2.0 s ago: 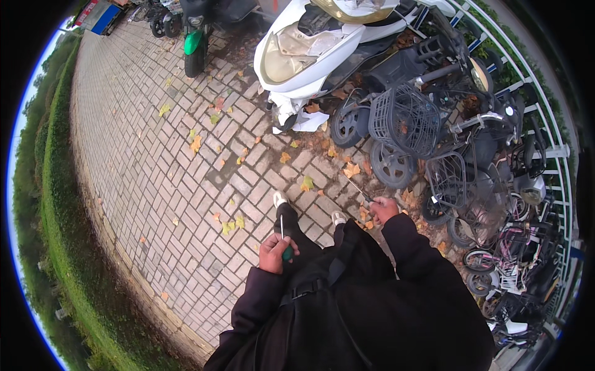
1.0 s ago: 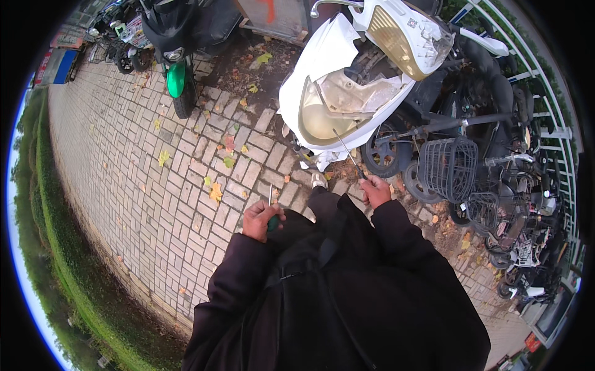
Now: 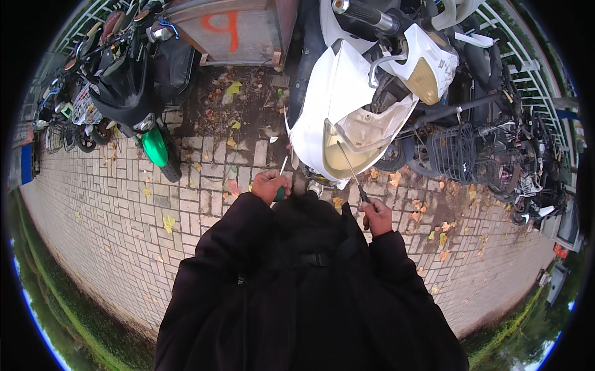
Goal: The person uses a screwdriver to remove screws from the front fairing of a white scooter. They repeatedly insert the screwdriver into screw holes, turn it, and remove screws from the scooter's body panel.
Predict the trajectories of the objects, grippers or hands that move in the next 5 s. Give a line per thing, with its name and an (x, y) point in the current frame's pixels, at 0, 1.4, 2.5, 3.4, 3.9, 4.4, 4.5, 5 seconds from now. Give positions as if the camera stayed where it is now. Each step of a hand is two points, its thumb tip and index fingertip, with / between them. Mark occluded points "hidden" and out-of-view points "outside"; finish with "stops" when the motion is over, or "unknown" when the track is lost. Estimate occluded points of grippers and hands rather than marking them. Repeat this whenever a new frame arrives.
short green-handled screwdriver: (281, 185) (306, 99) (253, 148) (223, 137) (241, 136) (286, 152) (293, 154) (308, 159)
long screwdriver with red and black handle: (362, 192) (344, 176) (316, 190) (297, 174) (309, 194) (336, 201) (337, 199) (339, 194)
left hand: (287, 177)/(283, 184) (320, 89)/(318, 86) (259, 146)/(257, 153) (230, 136)/(229, 142) (251, 136)/(249, 140) (299, 151)/(296, 154) (306, 154)/(303, 156) (322, 158)/(321, 159)
right hand: (364, 204)/(362, 204) (340, 191)/(341, 187) (314, 199)/(312, 208) (294, 179)/(290, 185) (303, 202)/(302, 204) (329, 210)/(333, 208) (329, 205)/(334, 202) (338, 201)/(342, 196)

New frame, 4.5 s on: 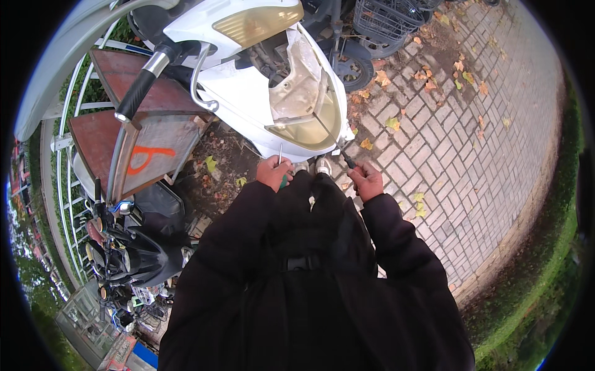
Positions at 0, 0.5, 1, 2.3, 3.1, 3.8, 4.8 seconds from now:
short green-handled screwdriver: (281, 173) (294, 162) (329, 150) (294, 119) (287, 103) (276, 68) (280, 57)
long screwdriver with red and black handle: (349, 160) (347, 155) (344, 155) (369, 117) (375, 87) (378, 100) (352, 68)
left hand: (288, 161)/(290, 164) (302, 150)/(303, 149) (331, 137)/(337, 137) (303, 116)/(301, 113) (294, 103)/(284, 92) (286, 68)/(270, 58) (295, 59)/(277, 66)
right hand: (349, 173)/(351, 164) (351, 161)/(350, 154) (352, 167)/(351, 159) (377, 129)/(377, 120) (388, 88)/(385, 88) (389, 106)/(383, 104) (363, 82)/(358, 66)

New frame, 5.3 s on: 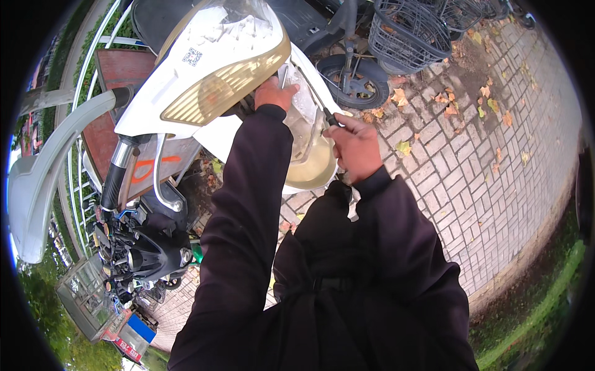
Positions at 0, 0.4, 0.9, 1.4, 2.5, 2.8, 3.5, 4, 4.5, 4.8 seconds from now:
short green-handled screwdriver: (282, 83) (279, 83) (271, 93) (264, 97) (272, 93) (271, 92) (289, 168) (314, 205) (338, 176) (335, 122)
long screwdriver with red and black handle: (329, 116) (340, 110) (334, 86) (347, 65) (374, 120) (373, 138) (397, 160) (389, 202) (438, 190) (423, 185)
left hand: (297, 85)/(277, 85) (294, 87)/(276, 89) (286, 96)/(271, 103) (279, 102)/(267, 106) (288, 99)/(270, 107) (288, 98)/(270, 106) (301, 165)/(299, 164) (325, 205)/(321, 206) (346, 178)/(339, 174) (336, 125)/(330, 106)
right hand: (332, 133)/(331, 120) (346, 130)/(346, 110) (350, 110)/(343, 89) (362, 71)/(349, 63) (386, 130)/(378, 118) (385, 150)/(380, 138) (398, 161)/(397, 158) (390, 208)/(387, 208) (441, 197)/(436, 193) (428, 194)/(424, 190)

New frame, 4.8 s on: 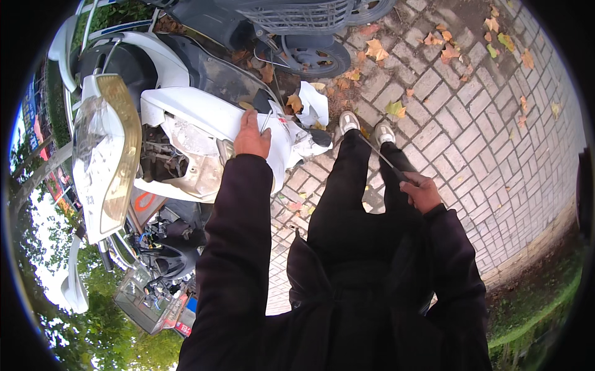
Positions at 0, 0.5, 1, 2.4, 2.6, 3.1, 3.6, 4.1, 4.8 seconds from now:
short green-handled screwdriver: (265, 126) (259, 127) (277, 129) (260, 118) (264, 118) (292, 152) (340, 191) (289, 202) (291, 210)
long screwdriver with red and black handle: (398, 173) (377, 171) (381, 168) (379, 162) (379, 164) (385, 162) (348, 173) (291, 195) (293, 178)
left hand: (267, 129)/(254, 111) (261, 134)/(255, 120) (267, 138)/(269, 129) (253, 125)/(252, 121) (256, 126)/(255, 123) (295, 154)/(291, 153) (341, 179)/(350, 180) (288, 191)/(294, 188) (286, 202)/(295, 197)
right hand: (402, 186)/(402, 177) (380, 177)/(378, 173) (388, 175)/(382, 173) (384, 168)/(379, 167) (383, 169)/(378, 168) (391, 167)/(385, 165) (363, 185)/(359, 180) (305, 210)/(299, 194) (301, 184)/(305, 175)

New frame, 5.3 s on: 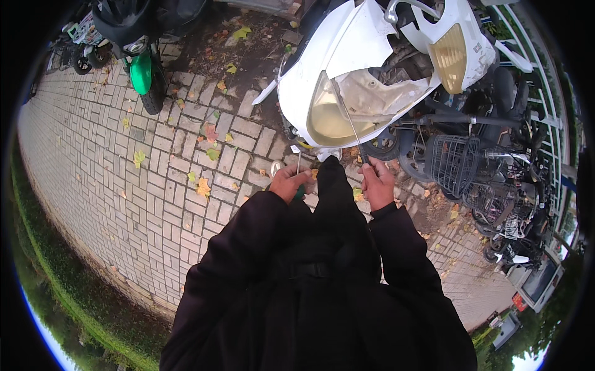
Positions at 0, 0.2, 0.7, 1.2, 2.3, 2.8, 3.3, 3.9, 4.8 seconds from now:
short green-handled screwdriver: (298, 180) (276, 182) (283, 185) (286, 171) (229, 122) (214, 105) (210, 100) (223, 91) (314, 24)
long screwdriver with red and black handle: (363, 156) (345, 154) (336, 155) (334, 145) (265, 116) (248, 103) (241, 105) (256, 100) (297, 142)
left hand: (308, 172)/(310, 174) (285, 173)/(288, 175) (294, 180)/(297, 181) (295, 165)/(298, 164) (236, 129)/(240, 128) (216, 112)/(223, 111) (210, 107)/(218, 105) (223, 101)/(226, 103) (331, 24)/(332, 30)
right hand: (366, 166)/(362, 162) (352, 164)/(340, 161) (342, 158)/(328, 163) (339, 146)/(329, 155) (273, 108)/(264, 113) (256, 96)/(248, 101) (251, 98)/(244, 102) (264, 95)/(257, 95) (282, 147)/(296, 142)

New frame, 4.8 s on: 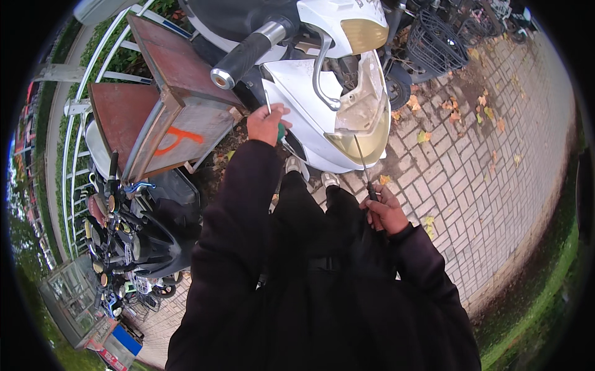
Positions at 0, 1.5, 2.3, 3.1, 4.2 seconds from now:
short green-handled screwdriver: (274, 122) (311, 149) (336, 106) stops
long screwdriver with red and black handle: (370, 187) (344, 182) (355, 173) (360, 167) (356, 166)
white scooter front fairing with headlight: (339, 116) (339, 116) (347, 108) stops
left hand: (281, 109)/(285, 109) (320, 149)/(323, 141) (331, 107)/(327, 98) stops
right hand: (368, 203)/(368, 186) (343, 187)/(343, 179) (353, 181)/(358, 172) (359, 170)/(361, 165) (353, 170)/(358, 164)

